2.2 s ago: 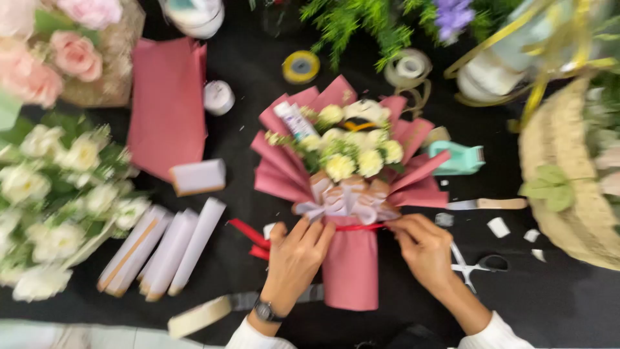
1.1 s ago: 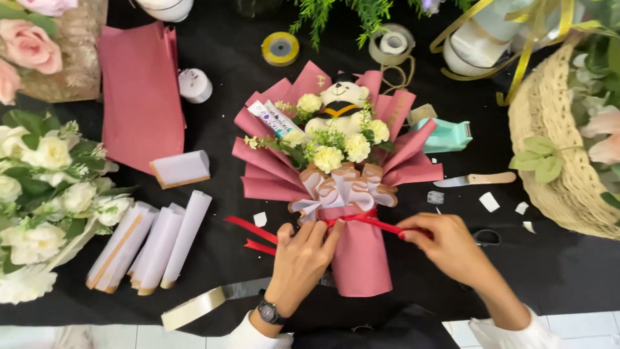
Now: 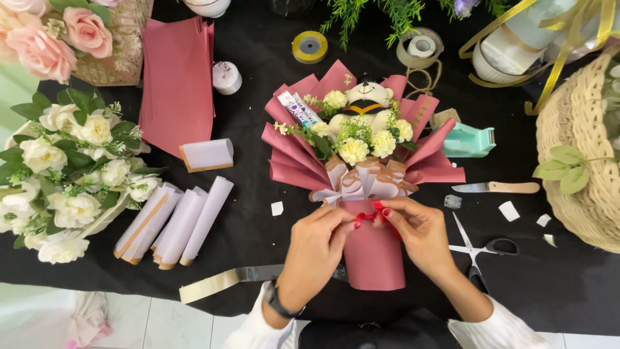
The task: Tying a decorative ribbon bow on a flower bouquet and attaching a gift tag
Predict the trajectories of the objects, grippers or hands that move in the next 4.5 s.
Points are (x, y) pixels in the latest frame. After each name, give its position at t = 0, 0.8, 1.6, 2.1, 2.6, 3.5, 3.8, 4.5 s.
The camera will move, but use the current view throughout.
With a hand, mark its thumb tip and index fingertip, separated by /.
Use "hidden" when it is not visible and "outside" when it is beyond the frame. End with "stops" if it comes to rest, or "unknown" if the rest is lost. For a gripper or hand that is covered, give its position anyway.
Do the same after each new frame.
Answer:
pink-wrapped teddy bear flower bouquet: (362, 163) (365, 165) (370, 158) stops
red satin ribbon: (368, 216) (377, 210) (381, 211) (378, 208) (386, 210) (381, 204) (376, 208) (381, 210)
left hand: (354, 222)/(358, 227) (374, 216)/(380, 205) (364, 213)/(369, 214) (365, 211)/(368, 203) (383, 203)/(367, 186) (344, 216)/(335, 198) (374, 251)/(378, 241) (378, 237)/(378, 223)
right hand: (385, 210)/(376, 205) (381, 209)/(403, 193) (388, 207)/(404, 165) (391, 221)/(385, 215) (395, 246)/(397, 251) (421, 224)/(437, 205) (411, 222)/(409, 212) (414, 200)/(405, 191)

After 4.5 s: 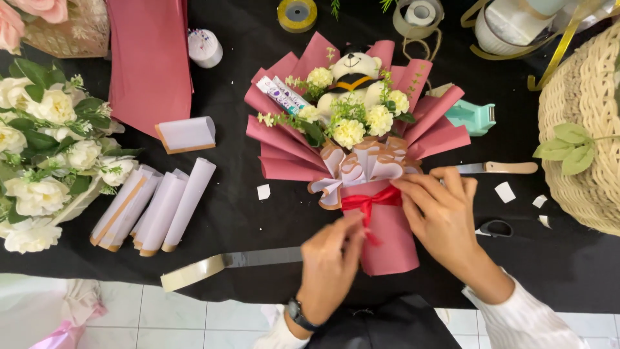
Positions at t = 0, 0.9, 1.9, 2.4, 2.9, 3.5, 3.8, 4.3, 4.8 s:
red satin ribbon: (367, 202) (351, 209) (368, 196) (400, 194) (399, 195) (375, 194) (369, 196) (372, 198) (375, 201)
left hand: (364, 231)/(364, 216) (348, 209)/(349, 206) (346, 252)/(333, 224) (394, 193)/(390, 192) (395, 188)/(386, 190) (330, 223)/(323, 214) (337, 225)/(340, 218) (360, 231)/(353, 214) (383, 256)/(366, 235)
right hand: (403, 190)/(393, 181) (359, 203)/(361, 203) (447, 211)/(442, 202) (408, 195)/(404, 187) (410, 193)/(407, 192) (429, 225)/(429, 226) (382, 237)/(381, 235) (384, 222)/(377, 219) (382, 237)/(377, 225)

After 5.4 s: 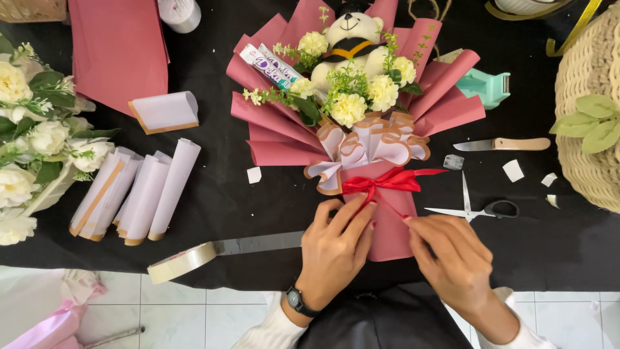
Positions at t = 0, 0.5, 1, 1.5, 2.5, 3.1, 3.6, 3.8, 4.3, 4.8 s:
pink-wrapped teddy bear flower bouquet: (358, 122) (358, 122) (359, 120) (360, 120) (359, 123) (356, 123) (355, 123) (349, 126) (341, 126) (342, 127)
left hand: (369, 220)/(373, 204) (355, 211)/(358, 201) (377, 229)/(389, 221) (384, 236)/(395, 224) (355, 192)/(359, 186) (350, 198)/(355, 198) (349, 206)/(357, 206) (353, 209)/(361, 209) (358, 208)/(353, 194) (349, 205)/(354, 195)
right hand: (412, 225)/(409, 223) (430, 221)/(428, 213) (419, 204)/(419, 203) (423, 211)/(428, 192) (396, 161)/(387, 165) (395, 153)/(387, 162) (395, 157)/(382, 158) (395, 154)/(380, 158) (384, 169)/(376, 150) (400, 166)/(394, 164)

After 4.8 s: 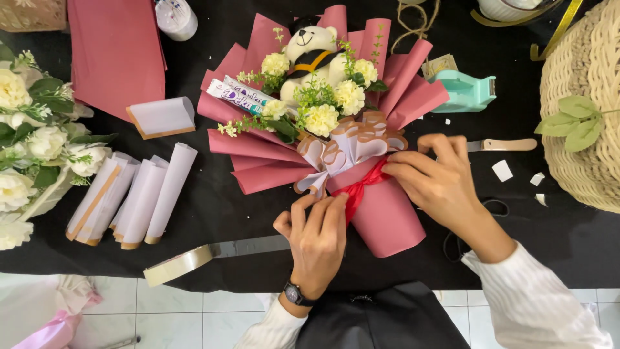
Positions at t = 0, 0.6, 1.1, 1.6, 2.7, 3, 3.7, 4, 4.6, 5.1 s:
red satin ribbon: (360, 184) (360, 183) (349, 191) (352, 191) (344, 196) (355, 181) (388, 167) (384, 165) (384, 171) (372, 169)
left hand: (341, 204)/(346, 195) (334, 202)/(343, 197) (336, 200)/(339, 195) (336, 192)/(333, 185) (340, 211)/(344, 212) (321, 208)/(336, 198) (377, 162)/(371, 166) (365, 159)/(357, 165) (381, 177)/(383, 156) (354, 162)/(345, 163)
right hand: (389, 165)/(384, 164) (409, 171)/(386, 159) (337, 204)/(356, 197) (356, 214)/(361, 206) (341, 176)/(344, 168) (432, 167)/(430, 157) (386, 176)/(385, 163) (391, 190)/(394, 188) (391, 189)/(388, 188) (387, 184)/(386, 185)

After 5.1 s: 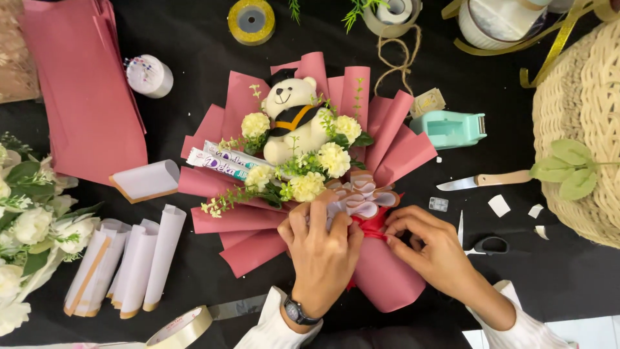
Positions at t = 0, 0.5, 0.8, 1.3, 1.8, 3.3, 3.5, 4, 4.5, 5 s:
red satin ribbon: (371, 228) (381, 233) (384, 219) (384, 221) (379, 218) (364, 240) stops
left hand: (351, 223)/(343, 224) (376, 249)/(389, 242) (378, 234)/(365, 226) (375, 231)/(368, 224) (370, 224)/(360, 222) (339, 272)/(334, 263) (345, 273)/(342, 263) (351, 272)/(352, 265) (387, 286)/(373, 295) (396, 305)/(384, 280)
right hand: (388, 238)/(387, 239) (403, 218)/(400, 205) (408, 215)/(403, 212) (407, 239)/(406, 236) (422, 272)/(406, 264) (405, 263)/(402, 258) (406, 262)/(403, 259) (405, 264)/(403, 257) (406, 267)/(403, 262) (410, 283)/(399, 272)

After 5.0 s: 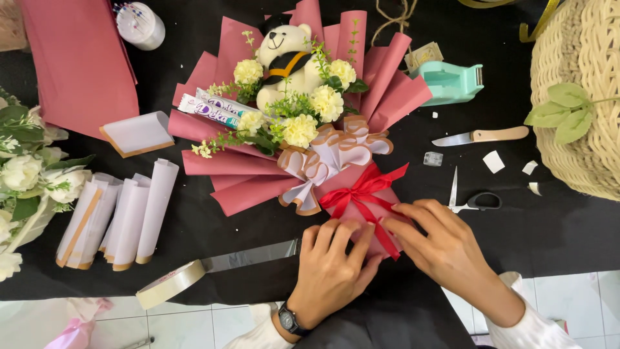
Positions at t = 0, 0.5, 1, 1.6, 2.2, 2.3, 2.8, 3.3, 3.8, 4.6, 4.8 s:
red satin ribbon: (353, 194) (355, 195) (363, 189) (365, 195) (367, 195) (366, 195) (353, 198) stops
black-handled scissors: (455, 208) (455, 208) (455, 208) (455, 208) (455, 208) (455, 208) (455, 208) (455, 208) (455, 208) (454, 227) (473, 229)
left hand: (382, 252)/(370, 227) (370, 235)/(374, 217) (361, 233)/(369, 218) (357, 233)/(367, 219) (355, 240)/(366, 223) (358, 242)/(367, 219) (330, 253)/(336, 242) (232, 273)/(244, 257) (304, 260)/(303, 245) (294, 268)/(318, 252) (294, 266)/(315, 263)
right hand: (396, 230)/(385, 220) (394, 247)/(390, 235) (397, 182)/(393, 170) (403, 215)/(397, 206) (403, 220)/(394, 214) (399, 222)/(394, 211) (388, 232)/(393, 213) (424, 244)/(436, 239) (448, 240)/(462, 202) (463, 262)/(464, 226) (481, 268)/(476, 234)

